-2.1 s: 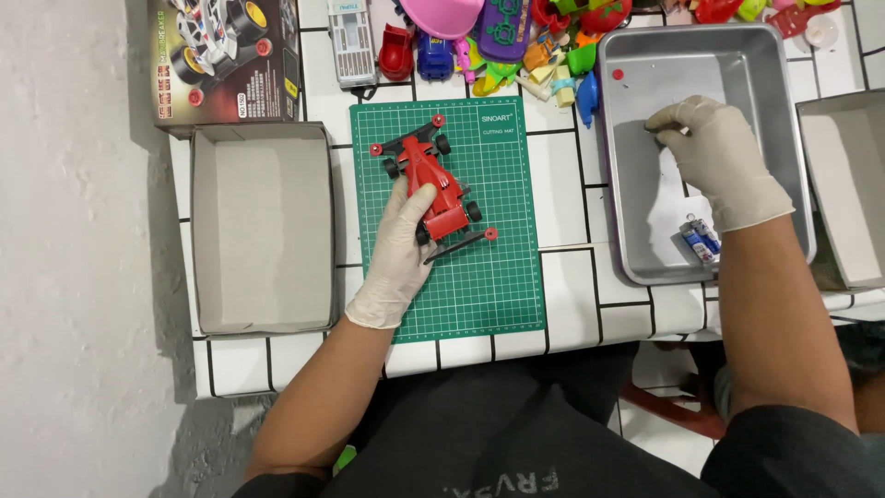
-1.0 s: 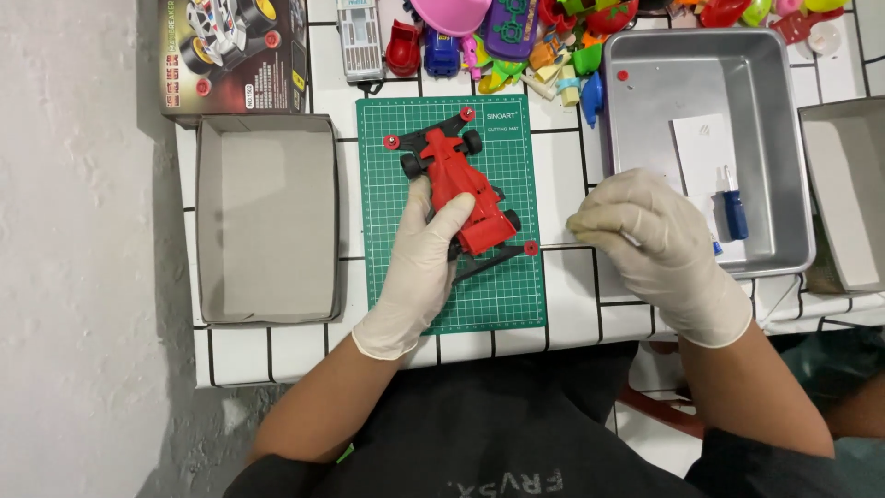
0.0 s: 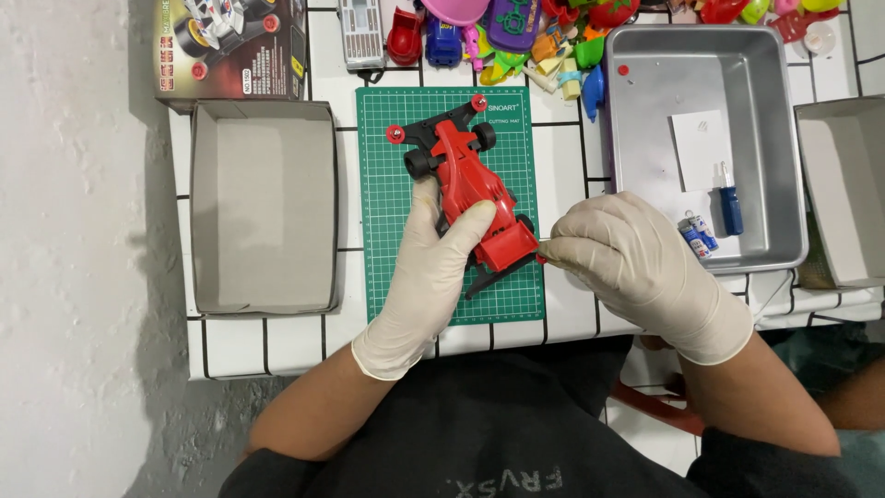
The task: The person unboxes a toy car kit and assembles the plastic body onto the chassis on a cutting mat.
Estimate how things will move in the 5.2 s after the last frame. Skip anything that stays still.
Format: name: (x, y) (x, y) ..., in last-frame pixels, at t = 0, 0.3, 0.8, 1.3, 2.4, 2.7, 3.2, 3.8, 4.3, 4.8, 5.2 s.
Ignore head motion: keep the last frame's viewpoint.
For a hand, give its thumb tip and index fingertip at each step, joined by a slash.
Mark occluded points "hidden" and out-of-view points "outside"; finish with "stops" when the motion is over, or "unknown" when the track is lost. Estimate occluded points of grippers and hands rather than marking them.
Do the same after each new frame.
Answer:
red toy race car: (472, 188) (470, 188) (469, 189) (469, 189) (445, 160) (450, 162) (468, 151) (473, 157) (473, 156) (457, 148) (453, 144)
small red guide roller: (624, 69) (624, 69) (624, 69) (624, 69) (632, 74) (634, 76) (544, 246) (519, 240) (518, 240) (509, 225) (502, 222)
tiny metal screw: (542, 245) (538, 246) hidden hidden (531, 179) (536, 174) (562, 160) (563, 162) (564, 161) (549, 145) (540, 152)
left hand: (486, 205)/(473, 161) (485, 204)/(468, 156) (484, 207)/(467, 158) (485, 205)/(467, 152) (452, 179)/(444, 146) (462, 182)/(451, 149) (490, 171)/(447, 136) (489, 179)/(443, 141) (487, 175)/(446, 137) (474, 165)/(429, 131) (464, 164)/(448, 131)
right hand: (556, 249)/(546, 241) (544, 254)/(542, 241) (540, 251)/(548, 248) (543, 252)/(540, 250) (633, 74)/(628, 72) (638, 81)/(637, 64) (538, 253)/(546, 227) (516, 247)/(518, 228) (519, 245)/(519, 231) (515, 249)/(528, 234) (661, 129)/(654, 107)

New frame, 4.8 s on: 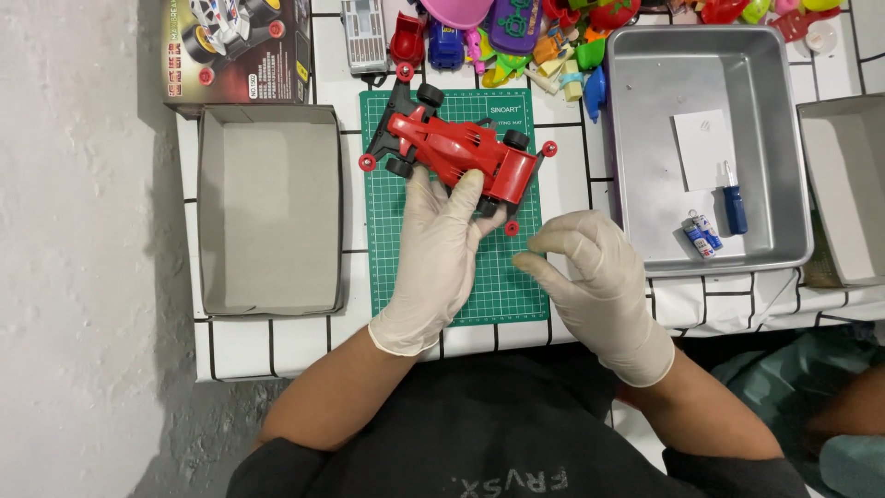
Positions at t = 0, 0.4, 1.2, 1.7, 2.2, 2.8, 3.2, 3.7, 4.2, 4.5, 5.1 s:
red toy race car: (459, 152) (455, 148) (457, 153) (476, 150) (484, 154) (481, 154) (478, 154) (475, 155) stops
small red guide roller: (512, 228) (504, 226) (497, 232) (518, 233) (522, 245) (519, 243) (515, 241) (510, 237) (511, 234) (511, 235) (509, 242)
tiny metal screw: (550, 148) (542, 155) (539, 170) (558, 168) (560, 170) (554, 167) (550, 165) stops
tiny metal screw: hidden hidden hidden (568, 204) (521, 239) (519, 237) (519, 237) (515, 234) hidden hidden hidden
left hand: (476, 169)/(431, 135) (467, 168)/(450, 135) (463, 171)/(449, 137) (491, 170)/(463, 135) (508, 177)/(446, 129) (505, 175)/(443, 125) (503, 178)/(443, 127) (503, 179)/(443, 127) (499, 178)/(436, 129) stops
right hand: (517, 251)/(530, 236) (662, 131)/(654, 109) (633, 82)/(631, 76) (575, 210)/(574, 201) (527, 240)/(528, 239) (524, 235)/(524, 230) (521, 237)/(522, 232) (518, 232)/(524, 233) (515, 234)/(526, 236) (515, 234)/(523, 239) (518, 240)/(517, 238)

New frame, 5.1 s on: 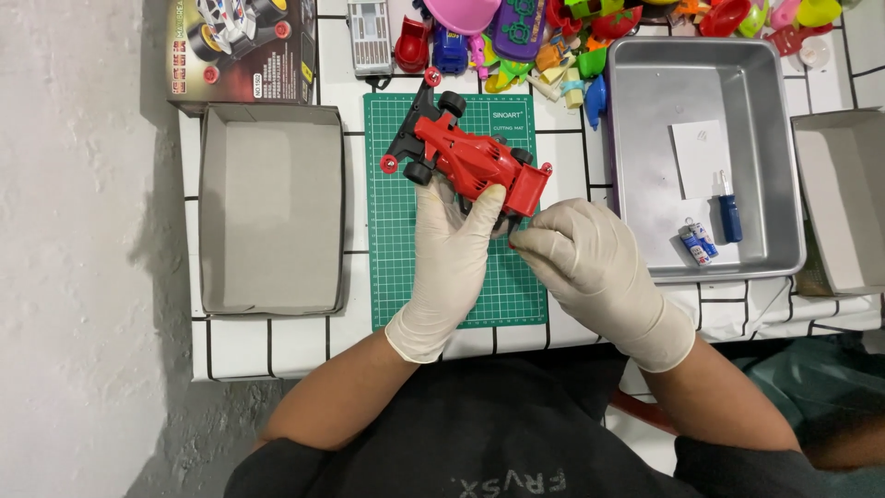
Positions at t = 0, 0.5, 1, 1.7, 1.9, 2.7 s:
red toy race car: (473, 160) (471, 161) (474, 177) (460, 222) (432, 215) (273, 201)
small red guide roller: (512, 243) (508, 244) (488, 262) (419, 288) (393, 284) hidden
tiny metal screw: (546, 167) (549, 172) (518, 226) (482, 291) (459, 287) hidden
left hand: (499, 185)/(438, 134) (497, 185)/(433, 137) (496, 198)/(462, 154) (458, 233)/(450, 203) (428, 227)/(416, 199) (261, 206)/(264, 202)
right hand: (519, 242)/(519, 240) (517, 240)/(519, 243) (537, 244)/(539, 219) (468, 281)/(479, 214) (441, 273)/(454, 206) (303, 251)/(304, 201)

